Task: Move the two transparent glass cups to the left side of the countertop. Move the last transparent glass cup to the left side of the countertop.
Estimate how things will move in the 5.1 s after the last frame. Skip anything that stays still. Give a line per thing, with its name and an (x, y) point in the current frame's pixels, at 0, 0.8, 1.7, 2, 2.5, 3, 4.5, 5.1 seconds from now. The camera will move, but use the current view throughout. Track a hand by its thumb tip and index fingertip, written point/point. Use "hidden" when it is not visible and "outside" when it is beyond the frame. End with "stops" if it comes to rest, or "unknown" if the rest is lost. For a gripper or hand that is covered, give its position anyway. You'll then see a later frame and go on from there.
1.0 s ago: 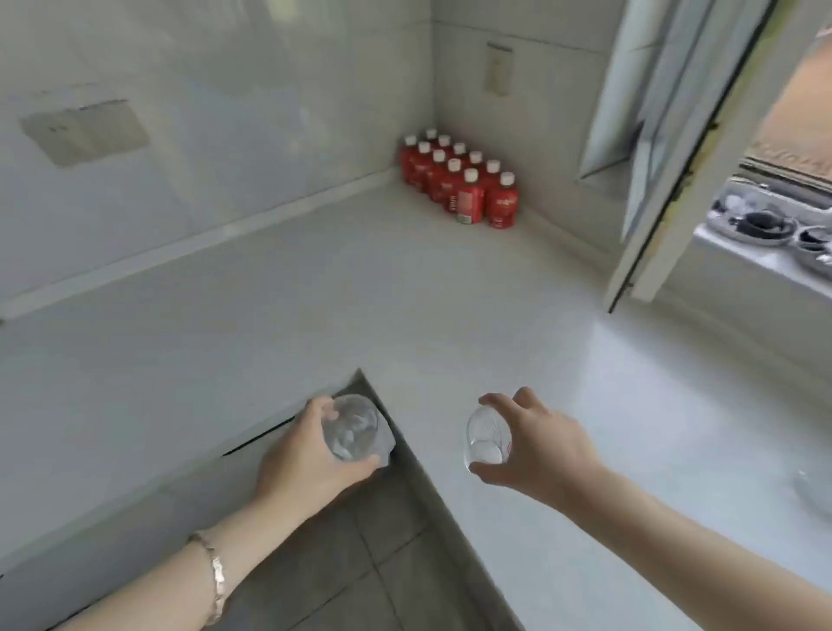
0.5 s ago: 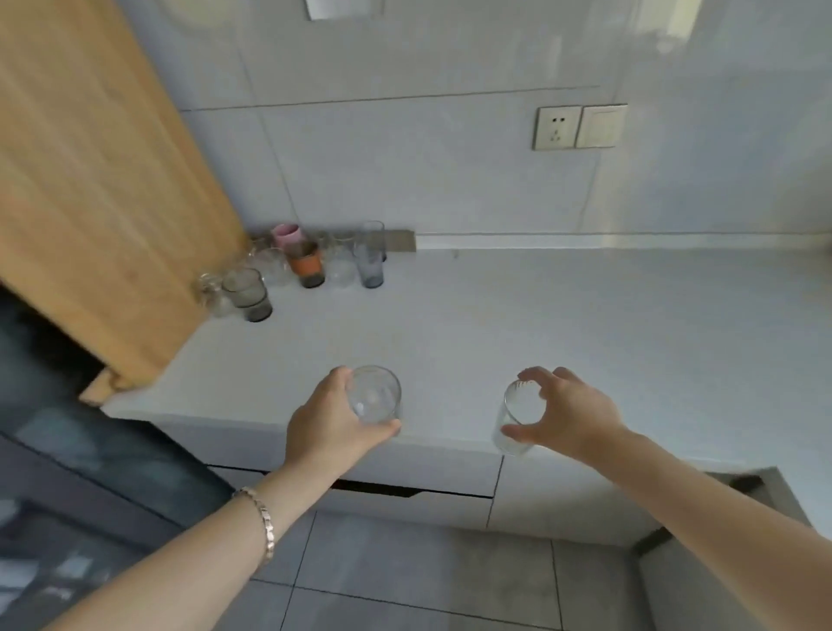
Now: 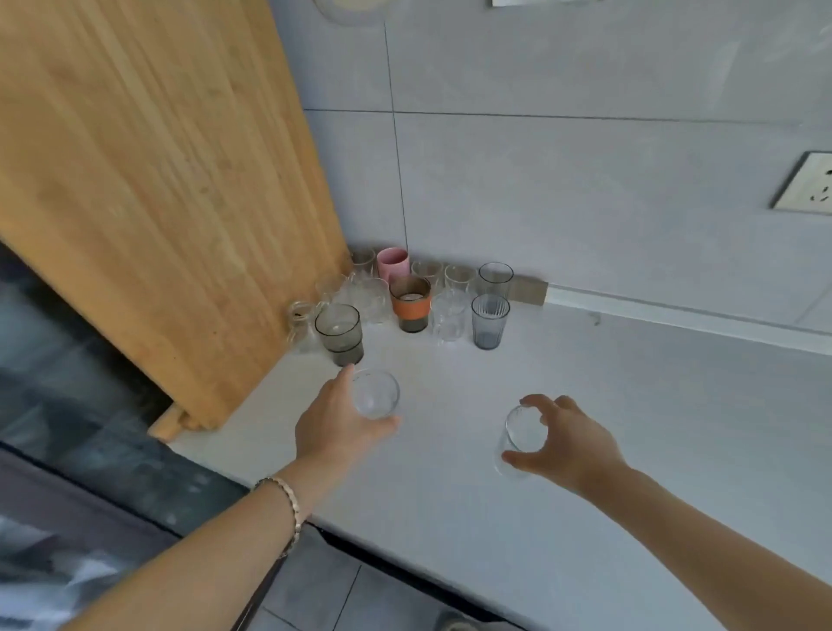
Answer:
clear stemmed glass: (374, 394) (396, 345) stops
clear glass with red print: (523, 438) (467, 386) (430, 345) (427, 353) stops
left hand: (401, 411)/(358, 363) (409, 341)/(378, 324) (430, 359)/(433, 350) (618, 476)/(616, 477) outside unknown
right hand: (500, 454)/(516, 399) (429, 365)/(457, 340) (475, 413)/(491, 408) (682, 587)/(700, 581) unknown

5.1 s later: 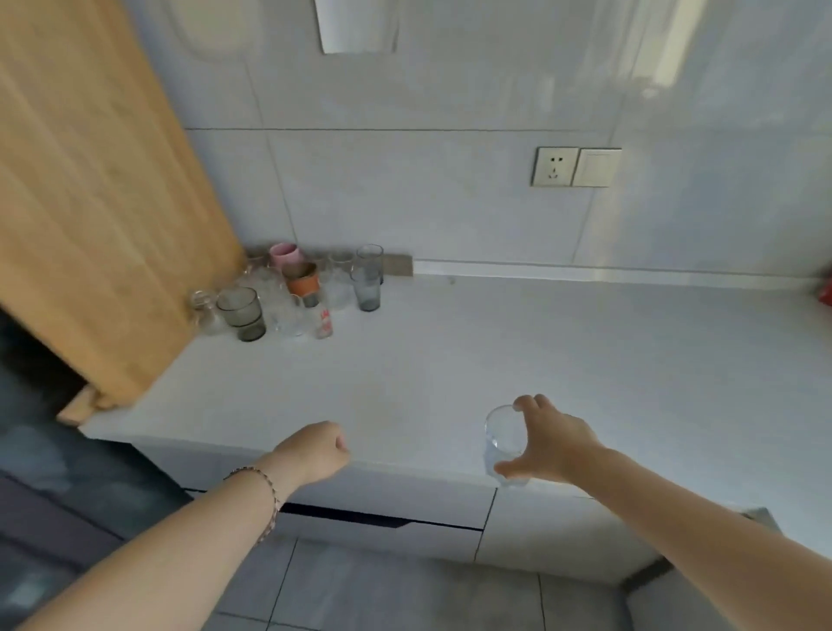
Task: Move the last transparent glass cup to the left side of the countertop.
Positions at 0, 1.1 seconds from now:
clear flared glass cup: (506, 444) (356, 310)
left hand: (338, 449)/(338, 452) (275, 333)/(275, 337)
right hand: (491, 466)/(510, 401) (336, 317)/(373, 308)

